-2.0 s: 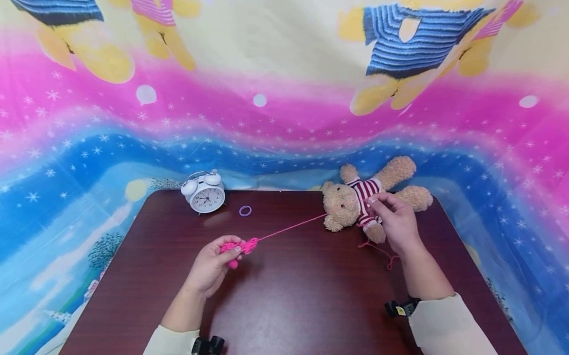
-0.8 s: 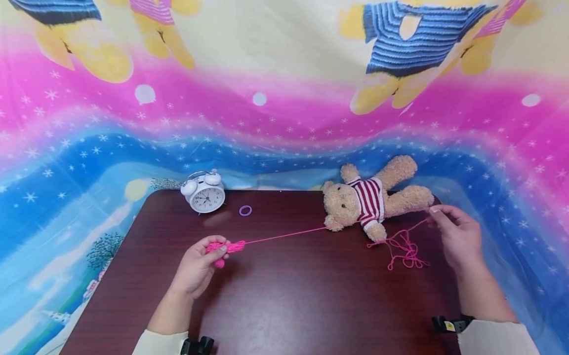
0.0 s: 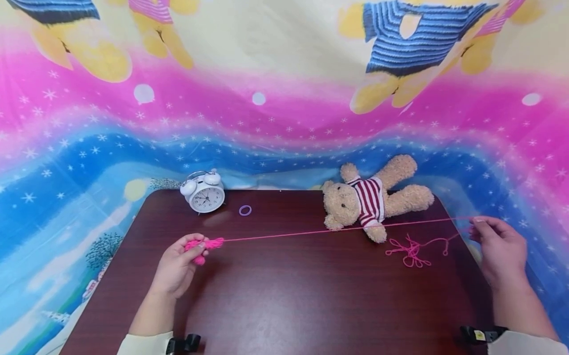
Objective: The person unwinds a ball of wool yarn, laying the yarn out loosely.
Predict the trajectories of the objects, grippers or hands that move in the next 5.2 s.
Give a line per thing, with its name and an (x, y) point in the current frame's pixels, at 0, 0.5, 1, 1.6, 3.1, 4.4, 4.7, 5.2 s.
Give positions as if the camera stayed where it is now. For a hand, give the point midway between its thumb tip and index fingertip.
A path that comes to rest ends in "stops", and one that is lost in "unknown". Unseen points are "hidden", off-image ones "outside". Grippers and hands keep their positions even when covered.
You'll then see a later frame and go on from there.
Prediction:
pink wool yarn ball: (204, 247) (191, 248) (173, 246) (181, 243) (219, 238) (240, 239) (247, 241) (259, 247)
left hand: (202, 240) (189, 242) (172, 238) (178, 236) (214, 230) (236, 231) (244, 232) (255, 237)
right hand: (468, 218) (480, 219) (481, 217) (452, 224) (394, 228) (327, 225) (313, 229) (287, 240)

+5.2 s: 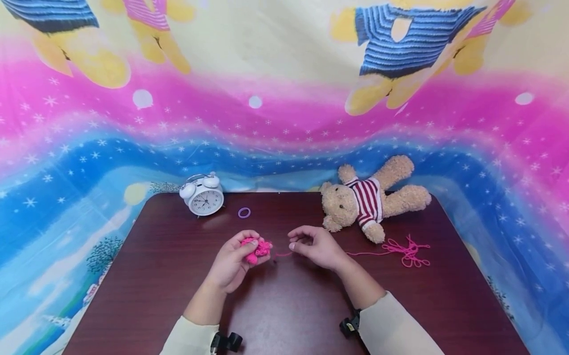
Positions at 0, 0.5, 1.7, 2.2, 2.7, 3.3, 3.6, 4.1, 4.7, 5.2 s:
pink wool yarn ball: (257, 248) (260, 251) (254, 244) (246, 245) (240, 243) (231, 242) (228, 243) (215, 244) (205, 244) (196, 243)
left hand: (254, 239) (257, 239) (251, 239) (242, 237) (236, 236) (228, 235) (223, 234) (212, 234) (202, 235) (193, 235)
right hand: (286, 241) (267, 248) (287, 239) (305, 232) (323, 228) (348, 225) (362, 225) (385, 226) (404, 230) (418, 234)

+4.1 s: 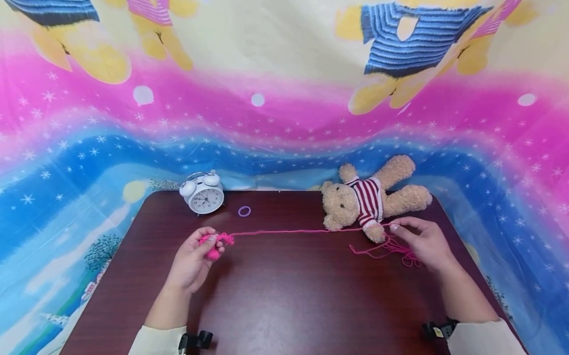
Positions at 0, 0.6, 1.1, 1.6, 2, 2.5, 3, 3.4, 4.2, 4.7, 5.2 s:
pink wool yarn ball: (216, 243) (206, 242) (196, 242) (198, 242) (198, 242) (199, 243) (201, 242) (202, 242) (205, 241) (207, 242) (211, 242)
left hand: (213, 233) (203, 234) (193, 234) (195, 234) (194, 235) (195, 235) (198, 234) (198, 233) (201, 233) (204, 233) (209, 233)
right hand: (386, 226) (405, 230) (419, 234) (432, 242) (433, 245) (424, 244) (424, 245) (424, 241) (394, 229) (369, 228) (351, 223)

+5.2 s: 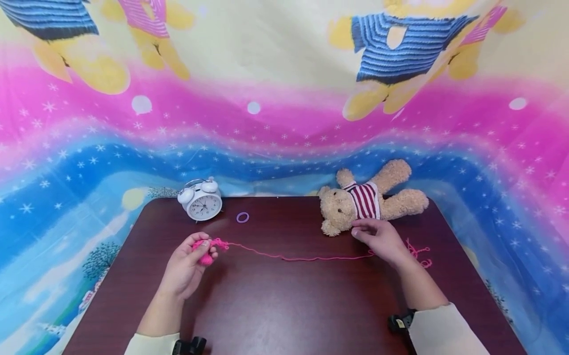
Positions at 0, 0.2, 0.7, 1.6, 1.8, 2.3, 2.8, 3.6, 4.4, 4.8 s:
pink wool yarn ball: (209, 248) (214, 246) (221, 246) (237, 246) (241, 246) (248, 245) (248, 246) (238, 246) (225, 248) (220, 248)
left hand: (207, 239) (210, 238) (218, 237) (233, 237) (237, 238) (245, 237) (244, 238) (235, 239) (222, 239) (218, 239)
right hand: (348, 228) (340, 229) (320, 231) (286, 240) (279, 241) (265, 246) (267, 247) (288, 238) (313, 234) (323, 233)

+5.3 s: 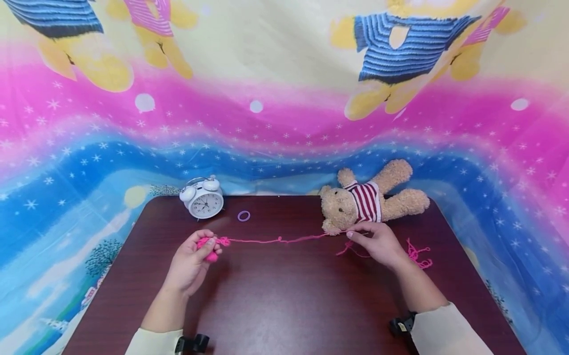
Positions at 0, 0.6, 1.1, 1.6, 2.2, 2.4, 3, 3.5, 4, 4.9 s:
pink wool yarn ball: (213, 246) (200, 246) (196, 245) (198, 244) (195, 247) (194, 248) (192, 248) (196, 248) (200, 248) (205, 248)
left hand: (211, 237) (198, 237) (194, 238) (197, 237) (193, 236) (192, 237) (192, 236) (193, 235) (195, 233) (200, 232)
right hand: (343, 233) (369, 233) (390, 233) (406, 234) (424, 233) (428, 234) (421, 239) (408, 244) (405, 244) (368, 237)

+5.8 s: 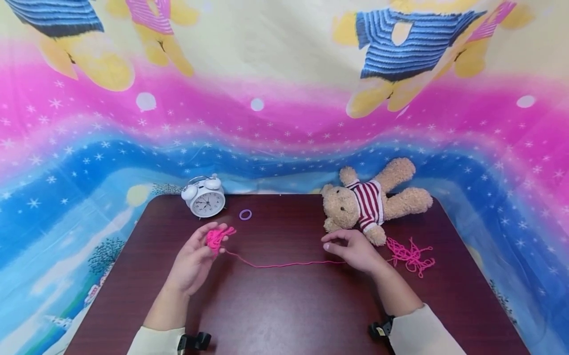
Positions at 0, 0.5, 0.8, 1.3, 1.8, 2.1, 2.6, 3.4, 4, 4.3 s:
pink wool yarn ball: (218, 238) (228, 237) (231, 237) (236, 239) (240, 240) (239, 241) (236, 241) (232, 242) (228, 240) (227, 240)
left hand: (214, 236) (223, 233) (226, 233) (232, 235) (236, 236) (236, 236) (232, 237) (228, 237) (223, 236) (220, 236)
right hand: (319, 243) (297, 248) (285, 249) (266, 250) (256, 254) (263, 254) (277, 245) (300, 234) (319, 231) (332, 230)

